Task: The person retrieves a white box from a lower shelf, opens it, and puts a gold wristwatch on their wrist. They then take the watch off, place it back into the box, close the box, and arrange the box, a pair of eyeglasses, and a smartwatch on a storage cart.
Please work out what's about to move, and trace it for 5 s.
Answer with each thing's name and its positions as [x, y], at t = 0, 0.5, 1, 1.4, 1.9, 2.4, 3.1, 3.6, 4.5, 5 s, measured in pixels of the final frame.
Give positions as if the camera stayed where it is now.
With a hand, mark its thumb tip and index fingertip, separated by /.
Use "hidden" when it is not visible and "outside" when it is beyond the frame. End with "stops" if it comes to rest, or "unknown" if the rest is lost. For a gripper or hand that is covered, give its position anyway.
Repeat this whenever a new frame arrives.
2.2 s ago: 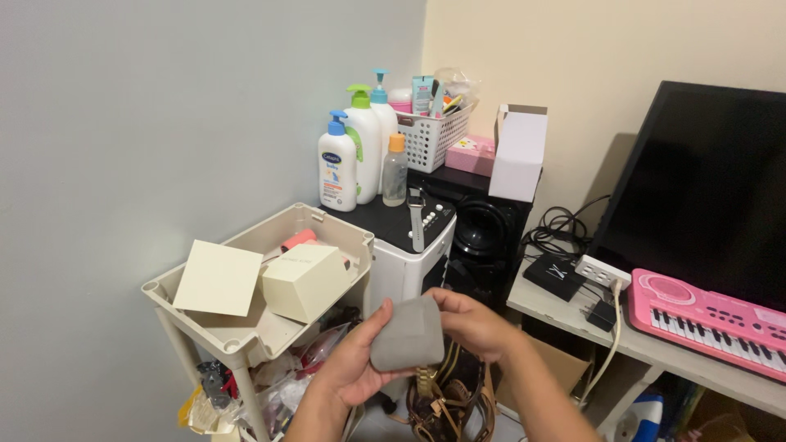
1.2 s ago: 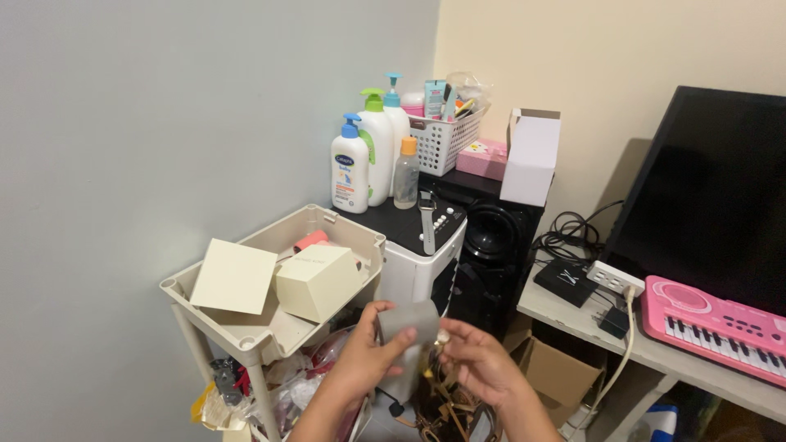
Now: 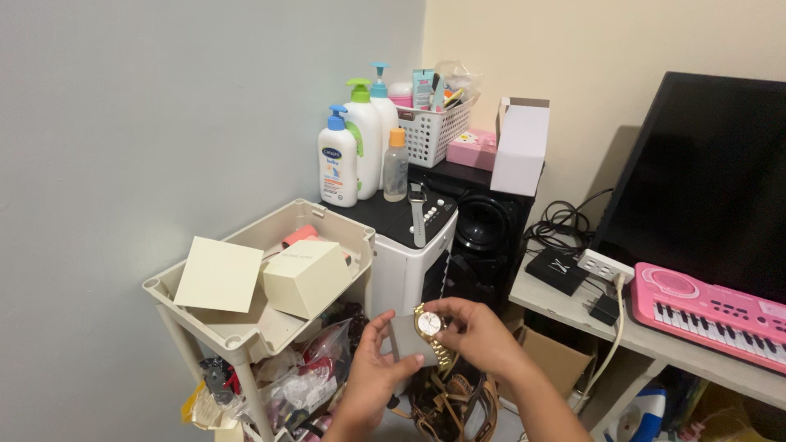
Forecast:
gold wristwatch: [429, 324] [418, 329] [409, 307] [391, 302] [401, 299] [406, 301] [401, 296] [392, 252] [347, 181] [368, 151]
gray watch cushion: [413, 340] [412, 329] [411, 321] [402, 313] [401, 306] [404, 298] [398, 290] [380, 253] [341, 182] [358, 155]
cream watch box base: [219, 276] [219, 276] [219, 276] [219, 276] [219, 276] [219, 276] [219, 276] [219, 276] [259, 216] [285, 182]
left hand: [418, 358]/[392, 314] [410, 332]/[389, 304] [397, 304]/[389, 294] [377, 291]/[394, 297] [394, 296]/[372, 274] [399, 303]/[380, 262] [392, 295]/[373, 254] [329, 262]/[307, 213] [269, 232]/[229, 202] [251, 188]/[290, 192]
right hand: [438, 341]/[425, 314] [421, 359]/[419, 315] [426, 350]/[423, 316] [414, 343]/[411, 330] [451, 318]/[424, 304] [421, 303]/[417, 283] [394, 321]/[413, 259] [389, 269]/[399, 227] [343, 192]/[359, 162] [361, 161]/[377, 134]

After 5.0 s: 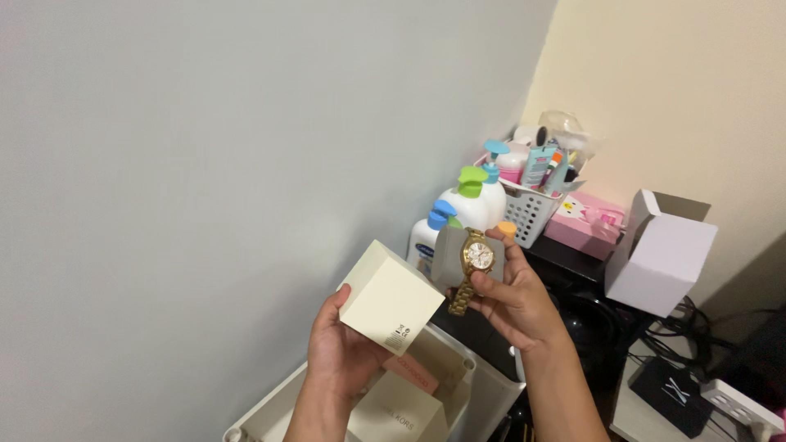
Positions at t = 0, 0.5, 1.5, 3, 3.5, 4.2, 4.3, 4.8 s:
gold wristwatch: [479, 257] [483, 277] [569, 297] [522, 298] [483, 303] [490, 300] stops
gray watch cushion: [467, 259] [466, 280] [552, 298] [515, 302] [481, 309] hidden hidden hidden
cream watch box base: [389, 297] [412, 323] [496, 292] [467, 288] [427, 289] [457, 287] [453, 278] [408, 290]
gold booklet with white border: hidden hidden [492, 297] [466, 290] [428, 292] [460, 290] [455, 293] [432, 302]
left hand: [344, 289]/[378, 284] [402, 338]/[385, 285] [478, 340]/[471, 309] [452, 329]/[462, 312] [417, 333]/[428, 316] [433, 328]/[435, 296] [401, 298]/[388, 269] [371, 300]/[397, 276]
right hand: [476, 275]/[488, 233] [482, 295]/[481, 256] [565, 312]/[574, 283] [515, 316]/[529, 286] [476, 319]/[494, 290] [465, 312]/[488, 258] [454, 317]/[488, 249] [426, 343]/[433, 270]

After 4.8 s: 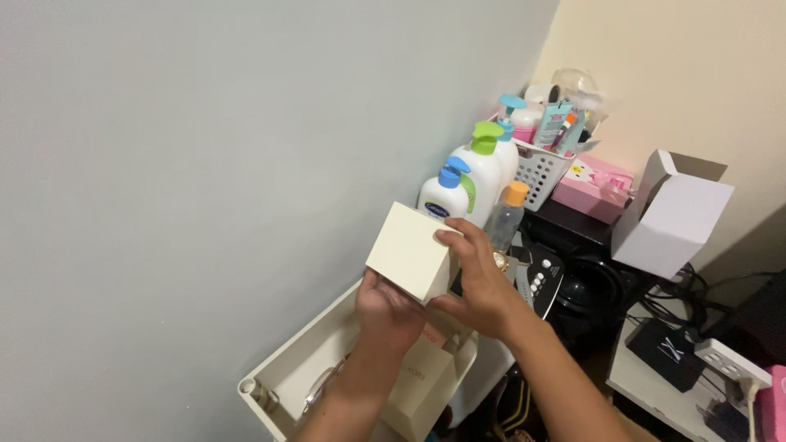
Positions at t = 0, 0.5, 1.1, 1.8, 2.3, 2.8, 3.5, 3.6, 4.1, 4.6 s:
cream watch box base: [413, 253] [443, 235] [425, 247] [436, 258] [428, 278] [425, 286] [425, 281] [421, 281] [415, 289] [390, 269]
gold booklet with white border: [436, 266] [414, 274] [403, 296] [389, 281] [418, 272] [428, 283] [421, 289] [418, 290] [412, 295] [406, 284]
left hand: [374, 262]/[401, 239] [400, 272]/[396, 247] [377, 271]/[401, 252] [372, 297]/[373, 264] [399, 262]/[401, 259] [409, 255]/[414, 255] [421, 276]/[393, 243] [416, 272]/[391, 250] [410, 272]/[387, 258] [361, 236]/[401, 259]
right hand: [429, 306]/[439, 233] [449, 275]/[483, 207] [449, 291]/[456, 244] [449, 290]/[481, 231] [455, 289]/[457, 249] [451, 293]/[443, 261] [458, 289]/[443, 260] [453, 281]/[440, 259] [464, 350]/[440, 336] [452, 256]/[442, 247]

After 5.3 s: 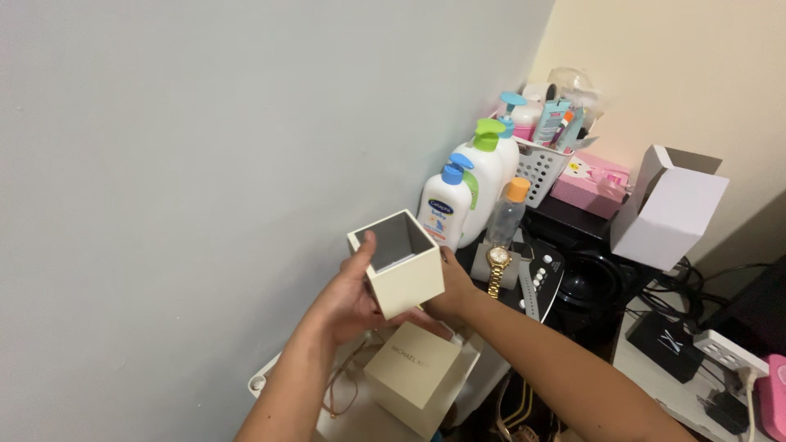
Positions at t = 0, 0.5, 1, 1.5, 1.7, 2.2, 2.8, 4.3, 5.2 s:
gold wristwatch: [499, 258] [499, 258] [499, 258] [499, 258] [499, 258] [499, 258] [540, 238] hidden hidden
gray watch cushion: [495, 265] [495, 265] [495, 265] [495, 265] [495, 265] [495, 265] [520, 265] [729, 181] [705, 191]
cream watch box base: [397, 262] [406, 252] [455, 245] [447, 246] [434, 245] [423, 246] [478, 244] [559, 258] [563, 255]
gold booklet with white border: [395, 263] [403, 256] [444, 262] [437, 260] [426, 258] [413, 259] [454, 262] [529, 271] hidden
small white barcode tag: hidden hidden [465, 235] [436, 270] [425, 267] [419, 268] [458, 272] hidden hidden
left hand: [364, 232]/[403, 251] [385, 223]/[400, 236] [425, 240]/[402, 243] [420, 241]/[398, 246] [420, 246]/[382, 251] [398, 244]/[412, 244] [445, 239]/[454, 250] [512, 253]/[488, 271] [509, 242]/[493, 259]
right hand: [412, 296]/[392, 271] [445, 279]/[430, 261] [492, 236]/[490, 235] [478, 252]/[462, 245] [490, 253]/[483, 240] [511, 280]/[505, 263] [491, 306]/[500, 258] [592, 271]/[605, 218] [580, 276]/[595, 226]

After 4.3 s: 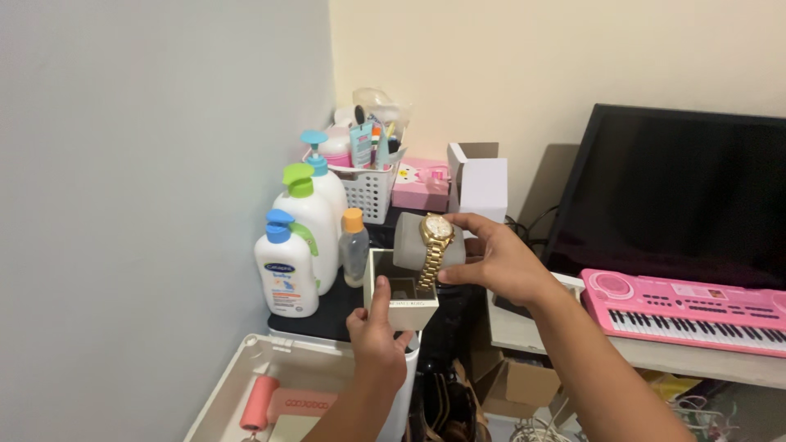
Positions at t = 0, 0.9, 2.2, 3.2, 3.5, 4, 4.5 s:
gold wristwatch: [436, 230] [437, 236] [425, 254] [383, 263] [372, 255] [363, 268] [370, 263]
gray watch cushion: [427, 243] [436, 236] [419, 228] [373, 248] [358, 246] [352, 259] [356, 248]
cream watch box base: [400, 290] [405, 284] [358, 294] stops
left hand: [379, 282]/[370, 303] [373, 272]/[371, 289] [435, 330]/[387, 226] [365, 282]/[367, 258] [368, 293]/[363, 266] [344, 264]/[353, 259] [365, 275]/[359, 239]
right hand: [442, 278]/[439, 223] [438, 283]/[436, 231] [437, 306]/[434, 239] [386, 301]/[390, 239] [377, 298]/[380, 239] [372, 312]/[371, 260] [380, 307]/[377, 255]

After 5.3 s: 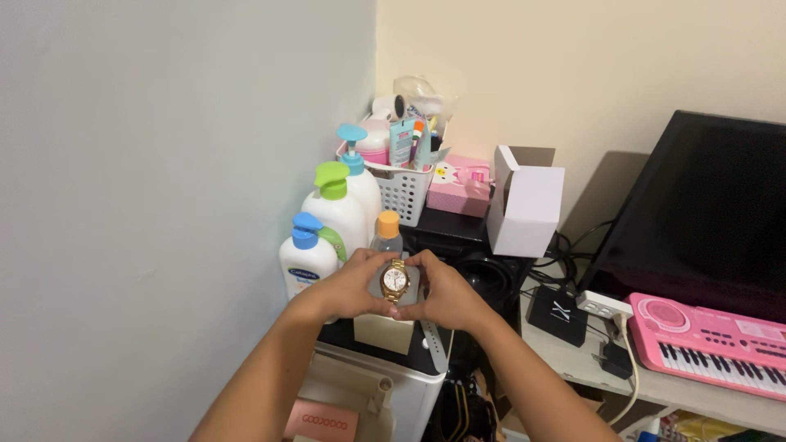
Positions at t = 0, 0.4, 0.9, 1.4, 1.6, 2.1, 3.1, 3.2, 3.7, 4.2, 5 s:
left hand: [393, 317]/[397, 253] [390, 320]/[397, 259] [392, 324]/[397, 263] [387, 323]/[390, 265] [386, 321]/[387, 267] [400, 327]/[375, 264] [406, 328]/[385, 274] [405, 328]/[383, 274] [406, 329]/[388, 277] [406, 320]/[384, 267] [406, 320]/[375, 257]
right hand: [394, 317]/[406, 267] [404, 326]/[403, 260] [404, 328]/[399, 270] [407, 331]/[403, 267] [404, 326]/[402, 264] [414, 329]/[405, 254] [412, 334]/[395, 259] [408, 336]/[395, 254] [409, 343]/[388, 266] [404, 341]/[397, 253] [408, 316]/[391, 262]

